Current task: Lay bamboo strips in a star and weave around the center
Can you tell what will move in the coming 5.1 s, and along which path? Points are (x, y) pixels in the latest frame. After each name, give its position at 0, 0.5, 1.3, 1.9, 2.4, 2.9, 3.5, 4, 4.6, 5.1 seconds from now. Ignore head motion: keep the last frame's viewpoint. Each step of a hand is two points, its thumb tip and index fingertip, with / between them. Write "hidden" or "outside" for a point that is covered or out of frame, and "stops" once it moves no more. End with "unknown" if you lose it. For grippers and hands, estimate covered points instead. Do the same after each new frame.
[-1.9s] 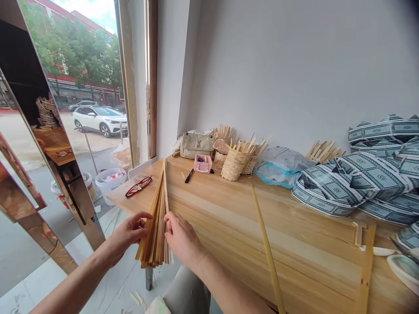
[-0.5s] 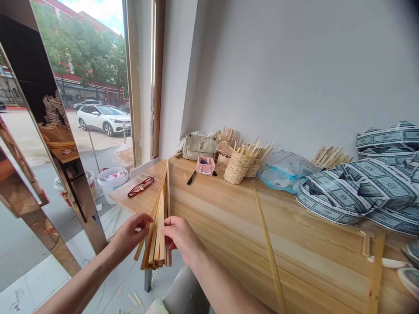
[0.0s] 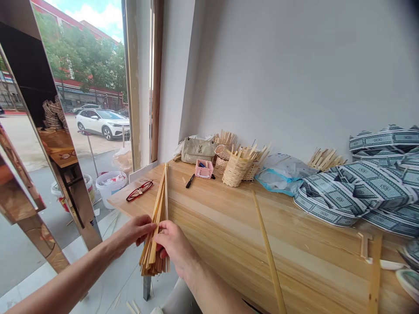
thin bamboo strip: hidden hidden hidden hidden hidden hidden hidden (167, 221) (225, 245) (261, 214)
flat bamboo strip: hidden hidden hidden hidden hidden hidden hidden hidden (225, 245) (261, 214)
flat bamboo strip: hidden hidden hidden hidden hidden hidden hidden hidden (225, 245) (261, 214)
right hand: (156, 240)/(153, 229) (157, 237)/(162, 219) (158, 239)/(159, 221) (155, 218)/(158, 233) (156, 220)/(160, 226) (161, 225)/(160, 225) (162, 214)/(163, 218) (160, 224)/(167, 228) (216, 237)/(210, 240) (306, 250)/(293, 253)

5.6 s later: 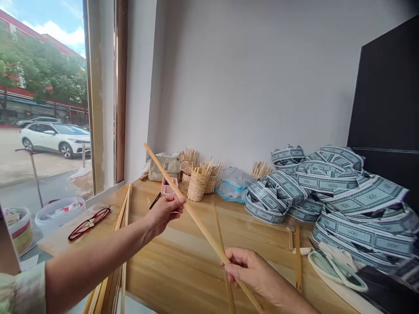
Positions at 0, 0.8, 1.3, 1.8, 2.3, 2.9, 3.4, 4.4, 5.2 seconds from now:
thin bamboo strip: (196, 220) (219, 225) (224, 214) (203, 211) (190, 209) (201, 216) (224, 234) (235, 232) (218, 217)
flat bamboo strip: (196, 220) (219, 225) (192, 221) (197, 226) (199, 232) (197, 239) (217, 257) (153, 212) (199, 227)
flat bamboo strip: (196, 220) (219, 225) (192, 221) (197, 226) (199, 232) (197, 239) (217, 257) (153, 212) (199, 227)
narrow bamboo strip: (299, 266) (299, 266) (299, 266) (299, 266) (294, 283) outside (385, 310) stops
left hand: (187, 199)/(180, 206) (214, 203)/(209, 209) (191, 200)/(187, 197) (209, 210)/(207, 209) (211, 216)/(209, 211) (210, 220)/(208, 216) (226, 237)/(226, 234) (157, 195)/(159, 192) (209, 198)/(204, 203)
right hand: (222, 267)/(226, 273) (220, 221)/(217, 232) (227, 223)/(222, 226) (231, 222)/(228, 226) (293, 274)/(287, 258) (373, 281)/(369, 287) (235, 241)/(224, 234) (258, 252)/(249, 244) (216, 217)/(215, 219)

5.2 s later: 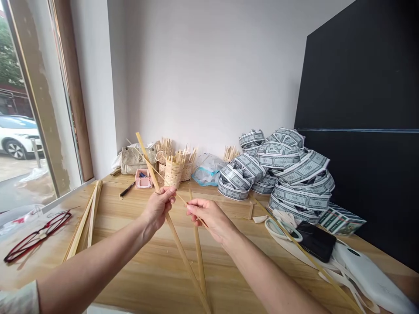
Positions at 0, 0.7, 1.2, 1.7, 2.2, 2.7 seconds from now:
thin bamboo strip: (187, 205) (188, 221) (183, 221) (184, 225) (184, 228) (184, 224)
flat bamboo strip: (168, 218) (164, 226) (159, 228) (157, 229) stops
flat bamboo strip: (168, 218) (164, 226) (159, 228) (157, 229) stops
left hand: (177, 187)/(173, 193) (173, 193)/(174, 193) (170, 196)/(170, 197) (164, 196)/(170, 196) (166, 199)/(170, 199) (166, 202)/(168, 203)
right hand: (185, 205)/(185, 207) (180, 211)/(180, 216) (179, 216)/(179, 223) (178, 220)/(181, 225) (179, 222)/(181, 229) (188, 221)/(185, 225)

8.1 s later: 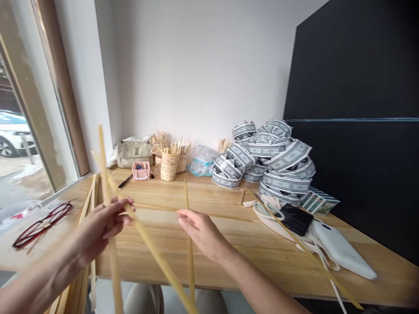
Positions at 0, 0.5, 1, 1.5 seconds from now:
flat bamboo strip: (145, 237) (191, 219) (202, 217) (202, 203)
flat bamboo strip: (110, 227) (119, 229) (125, 216) (162, 179)
left hand: (125, 201)/(130, 203) (133, 200)/(141, 203) (134, 187)/(143, 186) (175, 163)/(176, 164)
right hand: (178, 220)/(173, 215) (197, 228)/(183, 213) (213, 227)/(202, 218) (227, 227)/(214, 219)

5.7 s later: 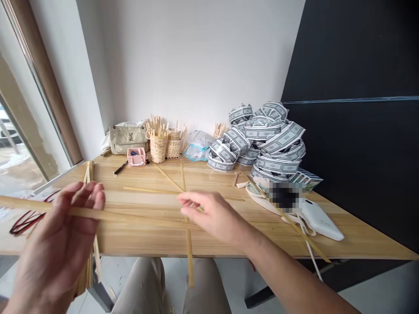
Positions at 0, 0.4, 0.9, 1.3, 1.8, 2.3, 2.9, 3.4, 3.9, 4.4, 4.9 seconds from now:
flat bamboo strip: hidden (127, 189) (164, 197) (174, 199) (178, 199) stops
right hand: (186, 207)/(176, 201) (171, 221)/(168, 228) (190, 199)/(185, 202) (214, 193)/(206, 189) (212, 185)/(205, 177) (205, 181)/(205, 177) unknown

